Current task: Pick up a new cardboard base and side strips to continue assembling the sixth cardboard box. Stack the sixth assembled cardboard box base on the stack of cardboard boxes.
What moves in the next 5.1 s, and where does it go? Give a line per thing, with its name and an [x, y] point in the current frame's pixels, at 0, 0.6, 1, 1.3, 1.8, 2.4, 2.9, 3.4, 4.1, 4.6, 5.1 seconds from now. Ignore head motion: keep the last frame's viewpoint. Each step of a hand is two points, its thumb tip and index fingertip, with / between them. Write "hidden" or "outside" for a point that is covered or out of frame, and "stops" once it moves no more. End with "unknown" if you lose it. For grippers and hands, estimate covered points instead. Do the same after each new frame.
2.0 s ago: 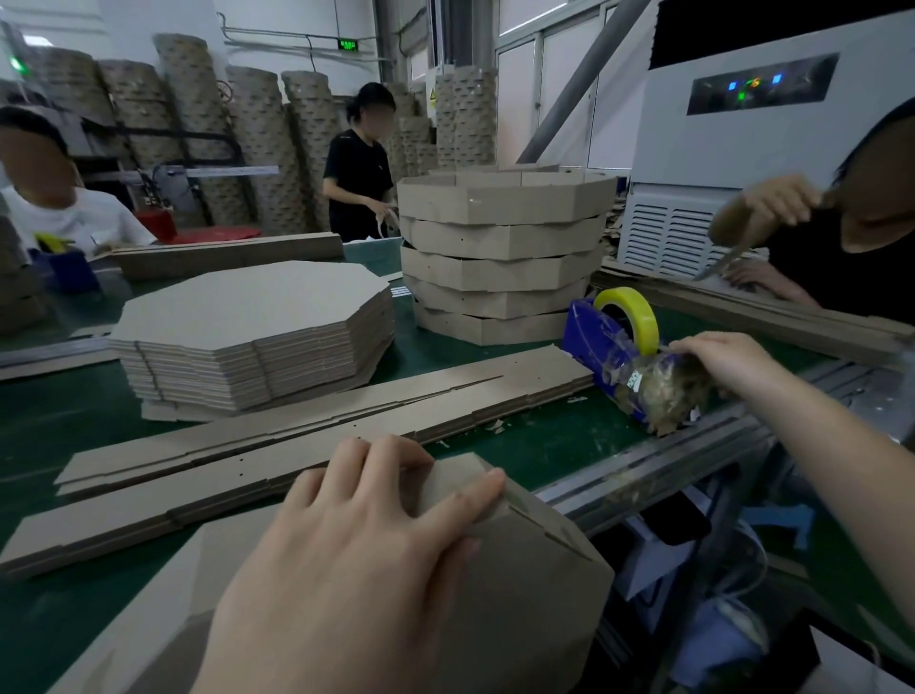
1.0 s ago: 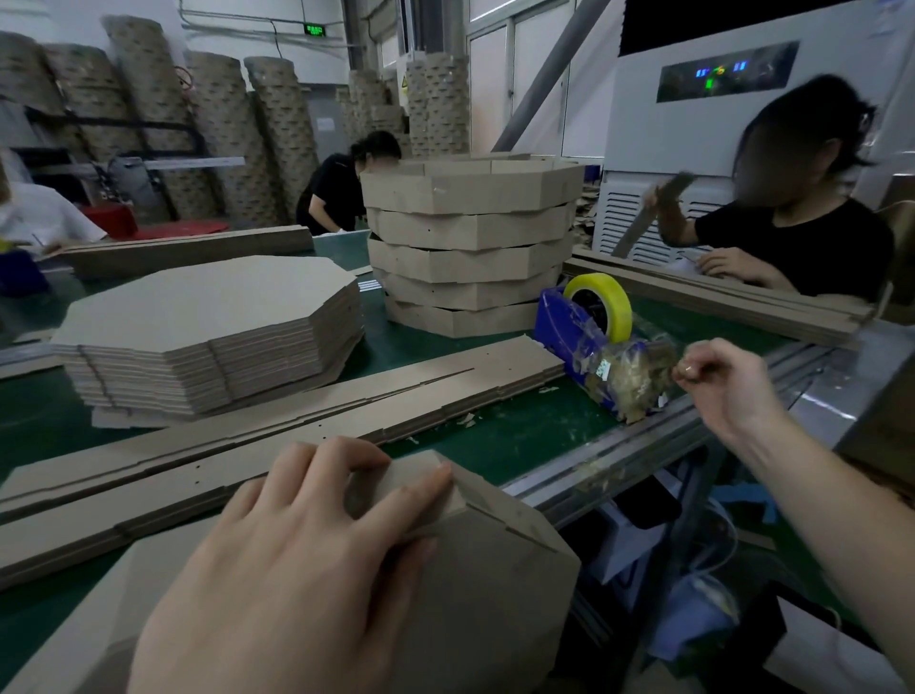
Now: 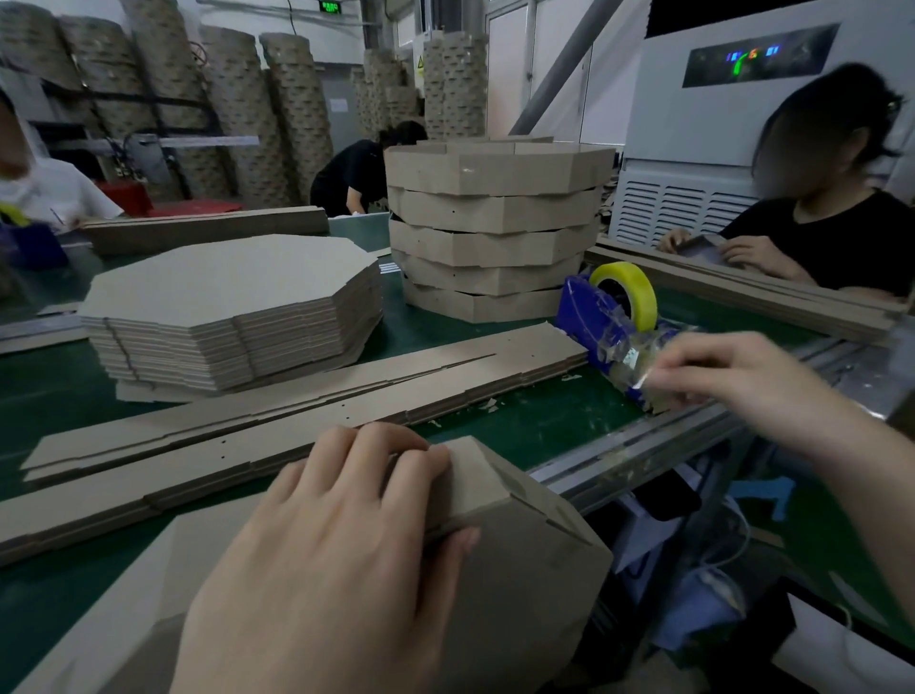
assembled octagonal cardboard box: [465, 594] [470, 601] [476, 601] [466, 606] [449, 614] [433, 588] outside outside [497, 130] [489, 137] [503, 135]
octagonal cardboard base sheet: [232, 278] [232, 278] [232, 278] [232, 278] [232, 278] [232, 278] [232, 278] [232, 278] [232, 278] [232, 278] [185, 240]
left hand: [469, 536]/[434, 488] [460, 500]/[422, 495] [474, 548]/[452, 477] [468, 551]/[441, 482] [449, 561]/[422, 474] unknown
right hand: [634, 380]/[639, 393] [493, 449]/[512, 465] [485, 457]/[517, 472] [474, 460]/[520, 489] [479, 537]/[427, 446] unknown

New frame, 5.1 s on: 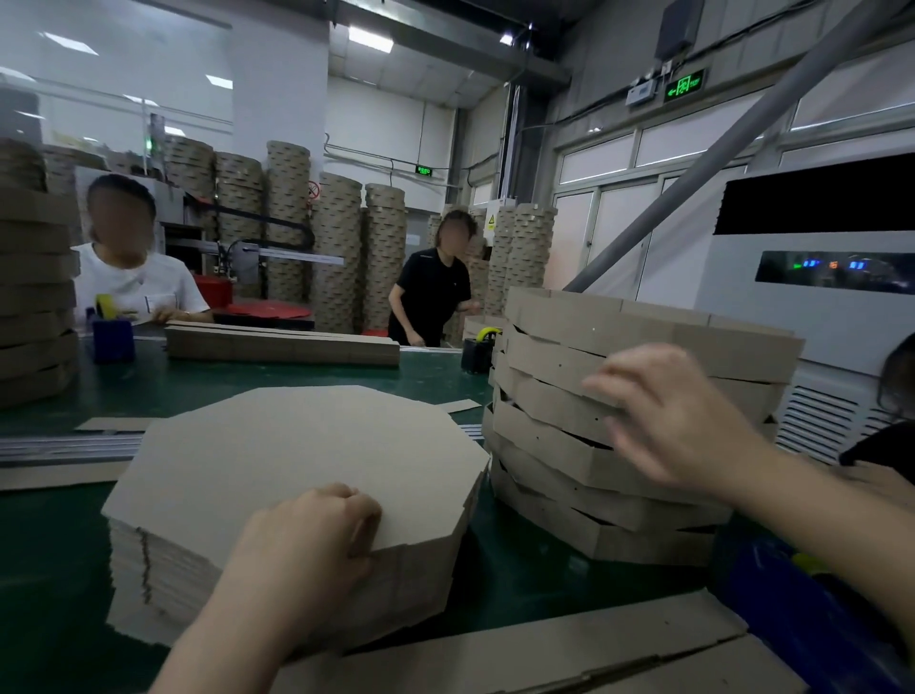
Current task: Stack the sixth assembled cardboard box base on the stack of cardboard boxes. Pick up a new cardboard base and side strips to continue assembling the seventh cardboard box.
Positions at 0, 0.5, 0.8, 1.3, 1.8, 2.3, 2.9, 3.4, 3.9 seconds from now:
octagonal cardboard base sheet: [300, 461] [295, 546] [326, 594] outside hidden hidden outside outside outside
long cardboard side strip: [701, 670] [701, 670] [701, 670] [701, 670] [701, 670] [701, 670] outside outside outside
left hand: [377, 531]/[382, 498] outside/[399, 667] [128, 589]/[36, 586] outside unknown
right hand: [610, 415]/[594, 372] [423, 576]/[405, 518] outside/[410, 615] outside/[686, 591] outside outside outside outside outside

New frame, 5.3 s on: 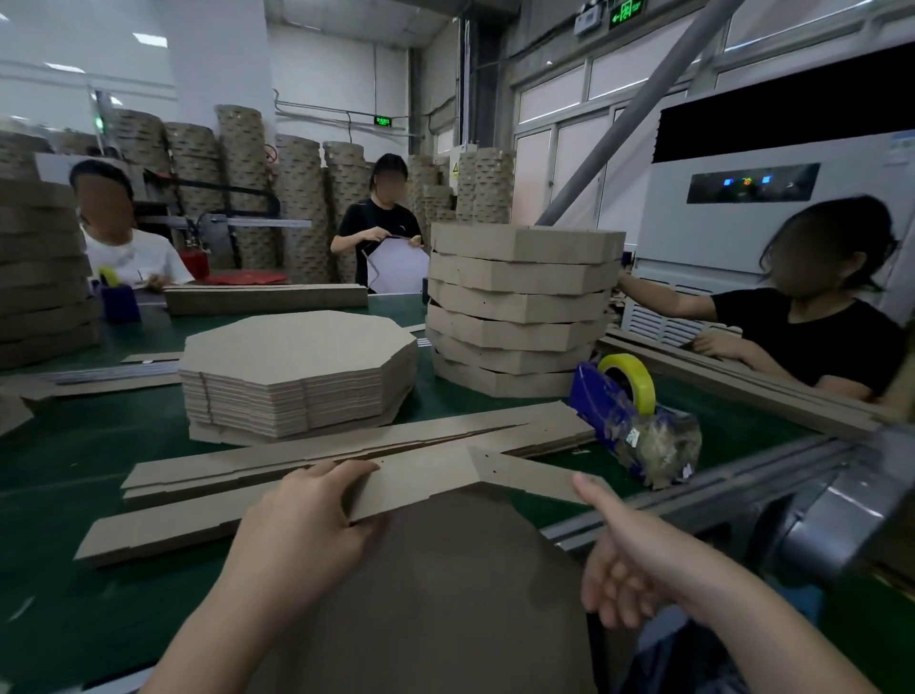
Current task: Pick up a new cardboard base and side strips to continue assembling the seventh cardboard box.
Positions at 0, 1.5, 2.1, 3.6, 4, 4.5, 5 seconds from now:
octagonal cardboard base sheet: [443, 601] [457, 620] [460, 632] [494, 644] [500, 638] [496, 643] [449, 660]
long cardboard side strip: [443, 469] [438, 505] [440, 519] [514, 516] [515, 511] [507, 511] [499, 511]
left hand: [388, 506]/[387, 443] [395, 616]/[369, 438] [414, 545]/[431, 503] [475, 536]/[496, 516] [474, 534]/[493, 514] [466, 533]/[485, 527] [459, 546]/[477, 533]
right hand: [568, 471]/[584, 608] [497, 532]/[463, 481] [488, 553]/[452, 493] [674, 397]/[675, 400] [713, 440]/[722, 449] [593, 453]/[594, 460] [491, 542]/[473, 568]

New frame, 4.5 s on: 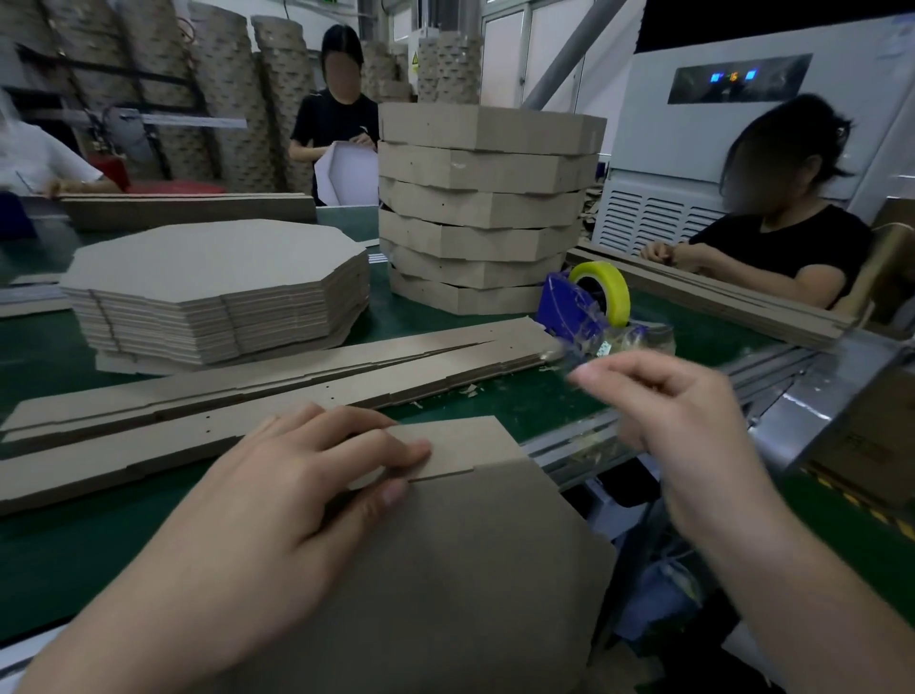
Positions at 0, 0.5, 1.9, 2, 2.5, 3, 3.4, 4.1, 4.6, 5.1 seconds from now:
octagonal cardboard base sheet: [443, 594] [386, 618] [417, 604] [438, 607] [481, 615] [473, 614] [460, 622] [447, 592] [452, 583] [440, 583]
long cardboard side strip: [455, 445] [447, 444] [450, 446] [454, 451] [494, 466] [466, 475] [438, 479] [474, 456] [478, 449] [474, 446]
left hand: [404, 473]/[433, 460] [396, 488]/[423, 468] [444, 479]/[419, 492] [449, 503]/[422, 493] [505, 517]/[494, 476] [414, 612]/[438, 492] [444, 521]/[453, 491] [429, 482]/[449, 457] [436, 473]/[452, 454] [436, 478]/[443, 465]
right hand: [564, 369]/[565, 377] [435, 483]/[416, 510] [485, 485]/[478, 541] [541, 408]/[525, 442] [519, 413]/[518, 468] [528, 444]/[511, 450] [456, 457]/[447, 451] [658, 300]/[651, 309] [657, 304]/[657, 308] [677, 365]/[678, 374]

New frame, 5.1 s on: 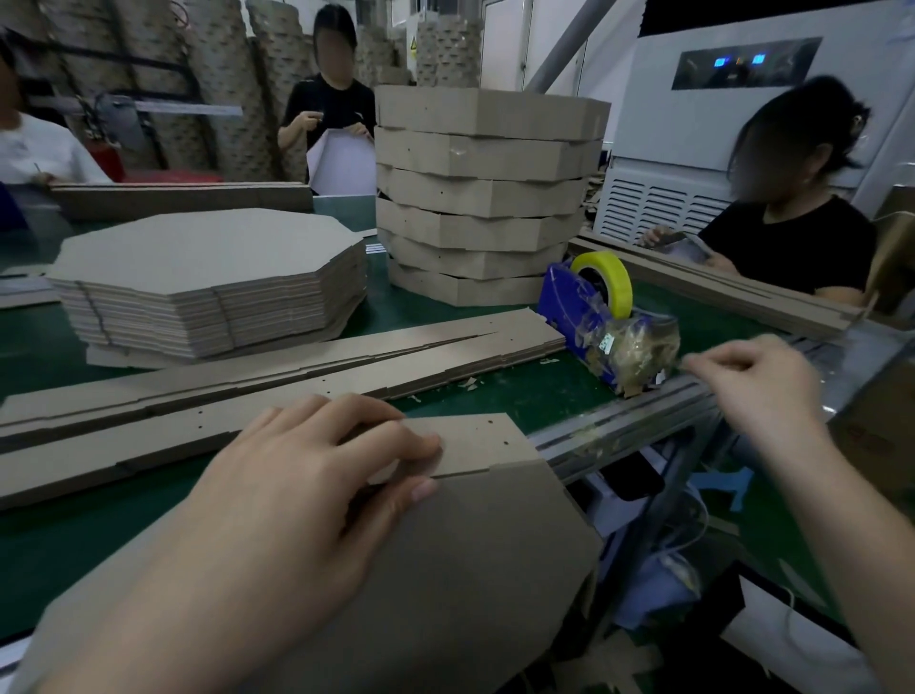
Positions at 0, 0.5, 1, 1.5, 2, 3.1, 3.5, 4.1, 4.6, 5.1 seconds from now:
octagonal cardboard base sheet: [436, 587] [399, 615] [399, 613] [440, 590] [462, 597] [440, 591] [437, 597] [444, 591] [439, 608] [421, 611]
long cardboard side strip: [472, 444] [464, 441] [462, 443] [453, 442] [505, 446] [487, 451] [495, 452] [497, 449] [492, 448] [484, 445]
left hand: [432, 478]/[439, 463] [413, 504]/[429, 463] [422, 487]/[452, 462] [414, 523]/[414, 464] [469, 507]/[487, 432] [452, 485]/[471, 466] [461, 484]/[475, 465] [462, 486]/[470, 464] [450, 501]/[460, 468] [433, 513]/[467, 469]
right hand: [681, 357]/[683, 367] [440, 482]/[416, 510] [429, 524]/[402, 527] [564, 447]/[534, 439] [590, 437]/[548, 436] [661, 290]/[650, 297] [651, 314]/[648, 315] [694, 371]/[698, 391] [444, 529]/[456, 520] [466, 504]/[438, 534]

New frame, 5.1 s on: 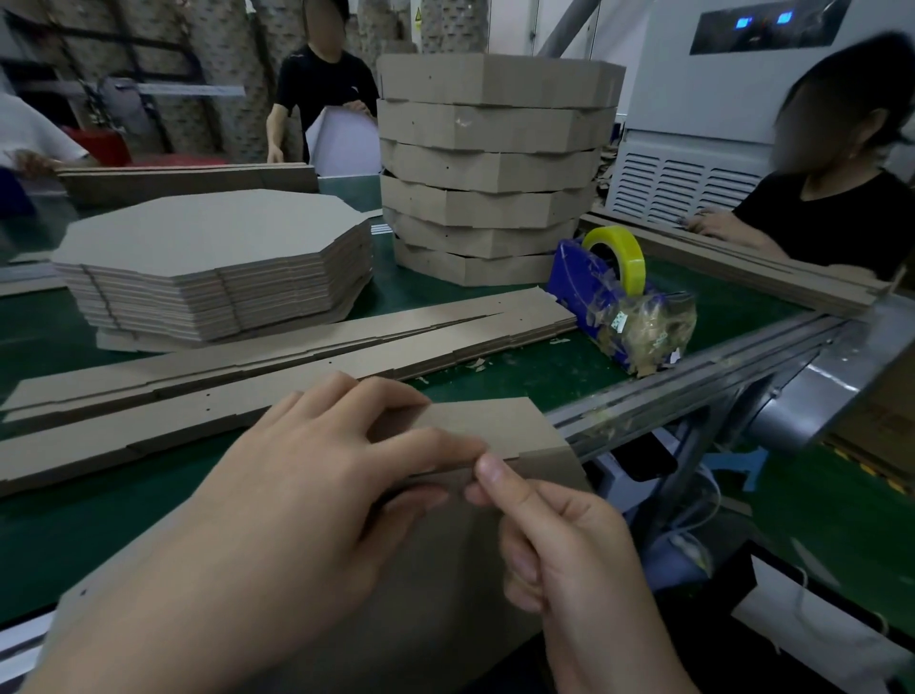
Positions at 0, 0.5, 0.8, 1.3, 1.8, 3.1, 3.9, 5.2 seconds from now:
octagonal cardboard base sheet: [429, 594] [440, 602] [459, 581] [496, 584] [474, 598] [477, 549] [480, 535] [479, 541]
long cardboard side strip: [493, 426] [499, 427] [486, 431] [534, 442] [490, 456] [509, 431] [508, 422] [514, 420]
left hand: [440, 495]/[475, 450] [486, 458]/[455, 470] [438, 560]/[440, 470] [496, 526]/[515, 434] [495, 505]/[493, 467] [473, 463]/[488, 440] [474, 454]/[487, 435] [476, 456]/[476, 444]
right hand: [474, 486]/[446, 516] [466, 494]/[474, 554] [559, 425]/[540, 392] [590, 414]/[573, 432] [512, 435]/[514, 409] [680, 266]/[673, 284] [661, 277]/[672, 280] [683, 331]/[685, 341]

